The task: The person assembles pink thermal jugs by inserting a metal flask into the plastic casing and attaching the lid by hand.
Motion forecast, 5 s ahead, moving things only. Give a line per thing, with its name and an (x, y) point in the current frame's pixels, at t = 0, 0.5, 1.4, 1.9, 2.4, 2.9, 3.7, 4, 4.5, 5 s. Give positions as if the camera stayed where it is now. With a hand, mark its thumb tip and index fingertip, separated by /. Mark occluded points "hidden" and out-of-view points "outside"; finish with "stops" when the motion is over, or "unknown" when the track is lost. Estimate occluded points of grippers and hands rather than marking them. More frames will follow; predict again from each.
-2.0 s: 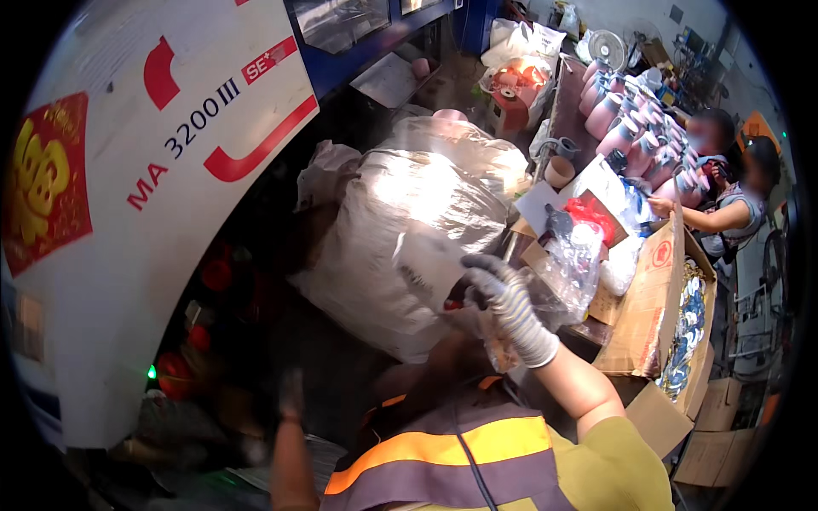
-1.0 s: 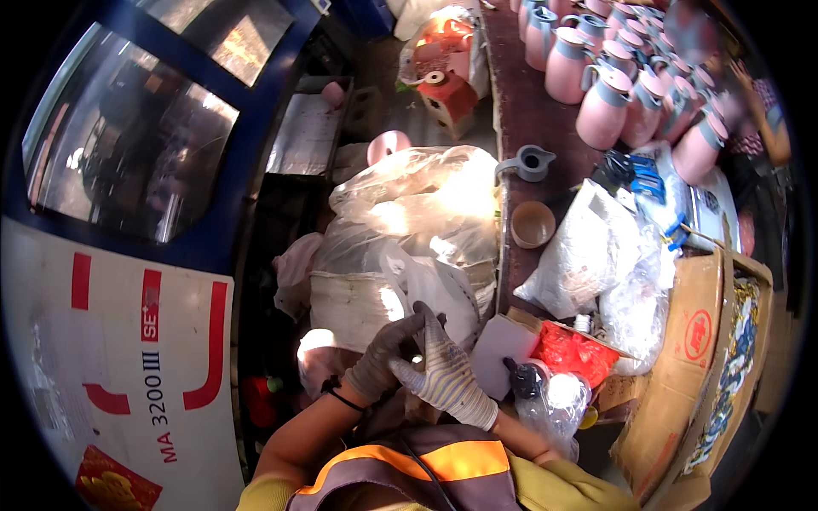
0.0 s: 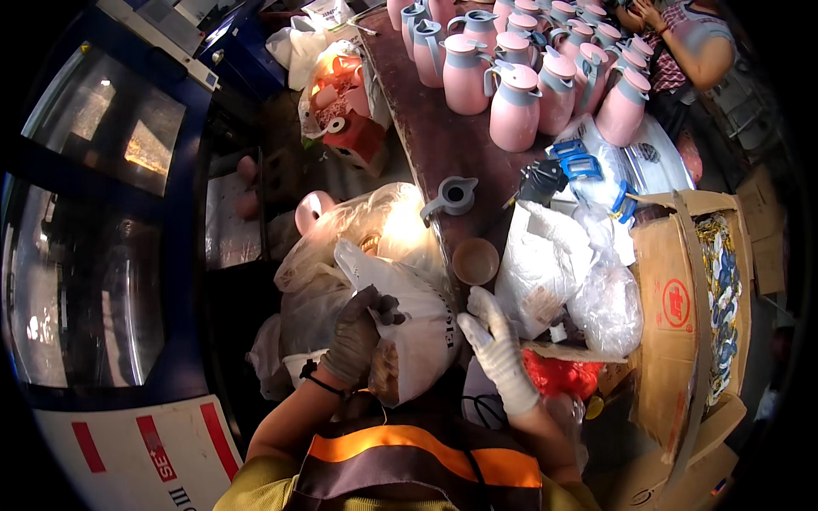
white printed plastic bag: (406, 326) (322, 210) (327, 121) (292, 78) (245, 135) (259, 120) (264, 116) (286, 128) (298, 132) (295, 131)
left hand: (367, 292)/(377, 294) (280, 208)/(289, 213) (311, 108)/(317, 113) (262, 74)/(255, 86) (219, 114)/(221, 121) (227, 116)/(232, 118) (251, 108)/(251, 114) (280, 126)/(282, 132) (294, 121)/(295, 124) (284, 131)/(286, 134)
right hand: (463, 319)/(475, 293) (415, 196)/(425, 176) (429, 201)/(449, 172) (427, 206)/(447, 180) (428, 209)/(449, 182) (423, 154)/(432, 160) (368, 157)/(373, 162) (336, 160)/(339, 159) (353, 168)/(351, 163) (307, 136)/(305, 132)

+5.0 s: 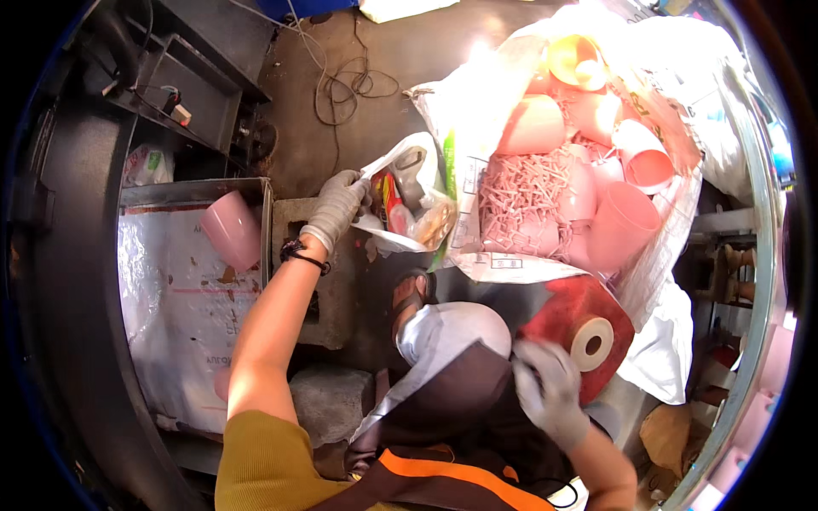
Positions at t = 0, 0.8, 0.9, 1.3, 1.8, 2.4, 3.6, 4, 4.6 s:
white printed plastic bag: (406, 198) (411, 209) (415, 205) (410, 212) (411, 207) (392, 194) (415, 195) (413, 193) (429, 208)
stainless steel mug: (412, 172) (417, 179) (419, 178) (389, 179) (293, 214) (357, 285) (366, 279) (360, 279) (364, 136)
left hand: (368, 182)/(370, 188) (414, 160)/(406, 156) (408, 153)/(398, 153) (357, 156)/(363, 153) (271, 183)/(269, 180) (361, 252)/(368, 242) (379, 255)/(375, 247) (375, 250)/(373, 245) (323, 199)/(324, 186)
right hand: (521, 369)/(521, 353) (424, 211)/(435, 214) (436, 205)/(444, 208) (446, 218)/(459, 203) (454, 231)/(454, 217) (409, 208)/(405, 195) (398, 257)/(403, 258) (397, 244)/(398, 238) (607, 278)/(619, 236)

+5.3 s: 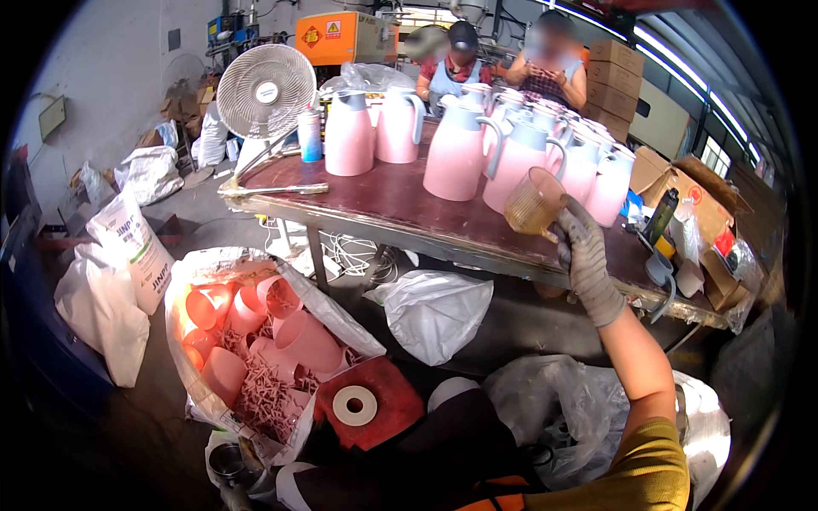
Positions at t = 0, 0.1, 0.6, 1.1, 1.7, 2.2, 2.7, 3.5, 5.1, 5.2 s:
amber ribbed cup: (534, 202) (552, 195) (389, 180) (445, 147) (445, 147) (445, 147) (445, 147) (445, 147) hidden hidden
pink plastic jug casing: outside outside outside outside outside hidden (385, 407) outside (476, 486) (473, 488)
left hand: (233, 478)/(219, 474) (231, 473)/(216, 470) (320, 460)/(317, 450) (322, 466)/(319, 459) outside unknown
right hand: (564, 209)/(554, 198) (581, 204)/(575, 193) (398, 179)/(408, 165) (417, 180)/(428, 166) (408, 366)/(397, 340) (374, 510)/(354, 490) (400, 433)/(385, 421) outside/(457, 509) (581, 428)/(586, 413) (577, 429)/(581, 415)

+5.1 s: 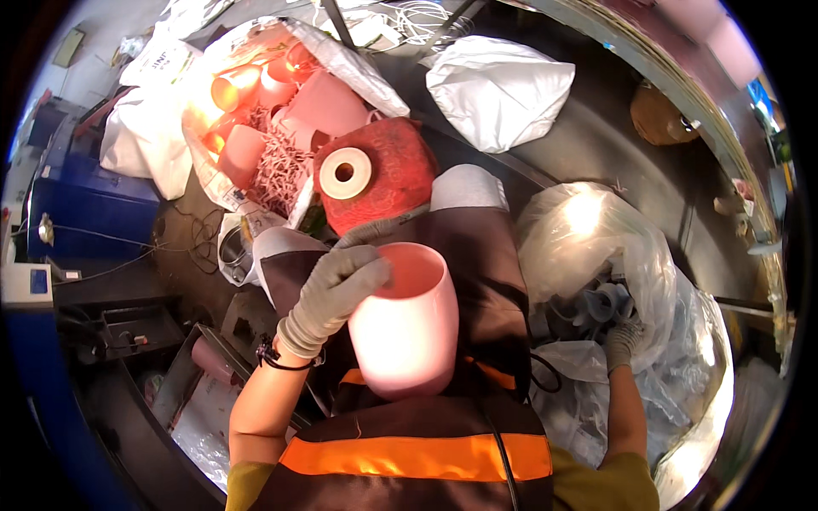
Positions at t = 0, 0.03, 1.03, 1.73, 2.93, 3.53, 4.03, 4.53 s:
pink plastic jug casing: (404, 322) (401, 323) (374, 323) (375, 323) (380, 337) (369, 336) (333, 329) (291, 315)
grey jug top with handle: hidden hidden (625, 255) (458, 214) (357, 260) (338, 263) (286, 282) (224, 293)
beige disc with centre hole: (345, 172) (345, 172) (345, 172) (345, 172) (345, 172) (345, 172) (378, 187) (398, 269)
left hand: (381, 268)/(385, 284) (383, 267)/(387, 278) (350, 281)/(360, 285) (359, 260)/(380, 250) (344, 275)/(383, 240) (343, 271)/(357, 249) (300, 328)/(304, 296) (254, 349)/(229, 315)
right hand: (615, 312)/(628, 296) (611, 309)/(623, 295) (642, 282)/(652, 267) (524, 217)/(513, 205) (420, 247)/(418, 233) (388, 238)/(390, 231) (386, 215)/(393, 189) (411, 291)/(401, 266)

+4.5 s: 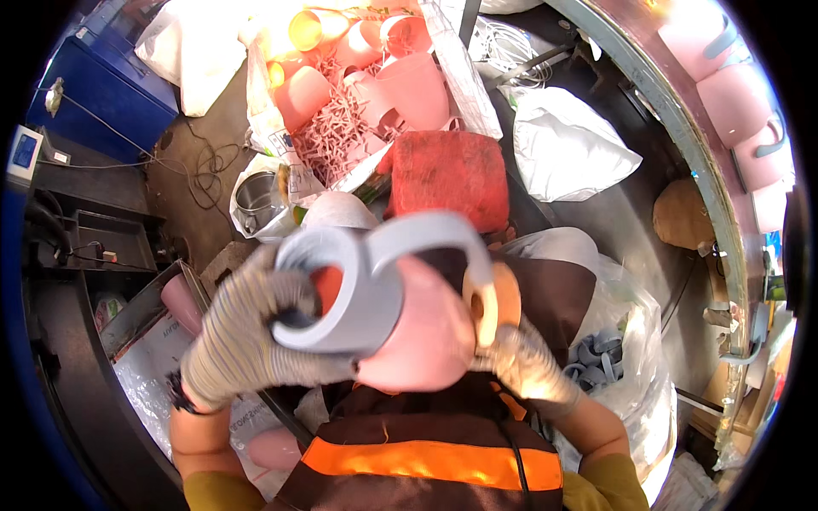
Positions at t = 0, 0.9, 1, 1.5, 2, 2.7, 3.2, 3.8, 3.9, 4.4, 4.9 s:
pink plastic jug casing: (419, 335) (450, 173) (450, 173) (441, 181) (430, 200) (426, 165) (443, 177) (438, 175) (440, 177) (432, 94) (726, 125)
grey jug top with handle: (343, 289) (471, 121) (471, 121) (462, 127) (418, 113) (415, 95) (459, 117) (449, 143) (456, 133) (376, 43) hidden
beige disc with centre hole: (492, 301) (630, 58) (655, 4) (576, 127) (496, 195) (472, 188) (555, 100) (465, 97) (514, 77) (477, 169) (477, 169)
left hand: (348, 362)/(311, 308) (344, 79)/(359, 73) (315, 108)/(337, 113) (431, 117)/(419, 116) (356, 83)/(372, 89) (400, 142)/(391, 110) (449, 167)/(442, 120) (512, 231)/(507, 206) (504, 225)/(496, 211) (504, 163)/(506, 143) (466, 254)/(475, 230)
right hand: (511, 329)/(479, 295) (650, 134)/(643, 90) (604, 94)/(629, 45) (549, 146)/(573, 125) (495, 165)/(511, 119) (473, 207)/(489, 177) (569, 92)/(556, 75) (471, 123)/(477, 71) (516, 98)/(517, 69) (468, 220)/(484, 161) (766, 172)/(746, 153)

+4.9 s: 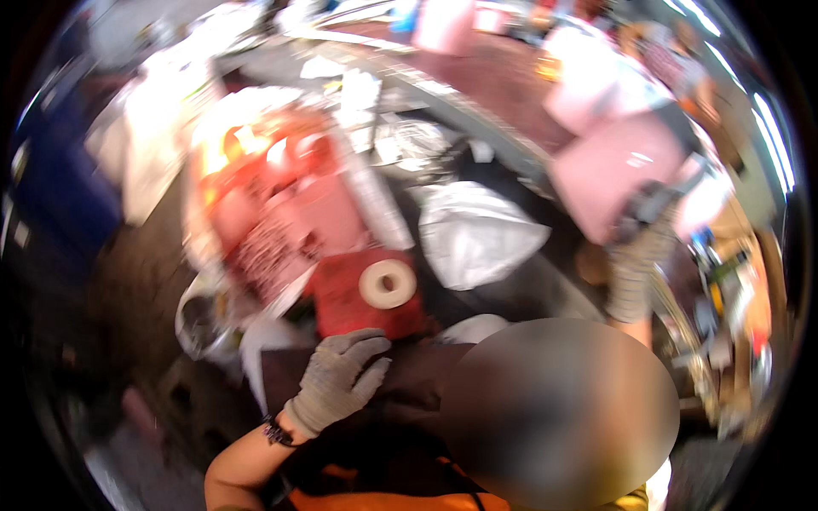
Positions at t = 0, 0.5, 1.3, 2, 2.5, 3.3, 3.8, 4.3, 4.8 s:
pink plastic jug casing: (616, 176) hidden hidden hidden hidden (615, 138) (615, 138) (615, 138) hidden
pink plastic jug casing: (141, 415) (141, 415) (101, 394) (214, 456) (332, 425) (418, 420) (398, 413) (396, 428) (402, 438)
grey jug top with handle: (681, 134) hidden hidden hidden hidden hidden (648, 98) (648, 98) hidden
grey jug top with handle: hidden hidden hidden hidden hidden hidden (553, 425) (552, 376) (419, 365)
pink plastic sprue strip: hidden hidden (96, 392) (330, 482) hidden hidden hidden hidden hidden
left hand: (383, 364)/(387, 344) (186, 433)/(184, 427) (125, 423)/(117, 425) (196, 434)/(192, 442) (330, 426)/(312, 415) (401, 392)/(396, 386) (367, 372)/(370, 369) (364, 382)/(374, 375) (370, 346)/(411, 349)
right hand: (660, 203)/(637, 195) (544, 185)/(538, 184) (235, 375)/(217, 353) (315, 473)/(306, 462) (389, 447)/(379, 422) (561, 409)/(556, 406) (522, 426)/(537, 416) (560, 398)/(573, 386) (473, 363)/(458, 348)

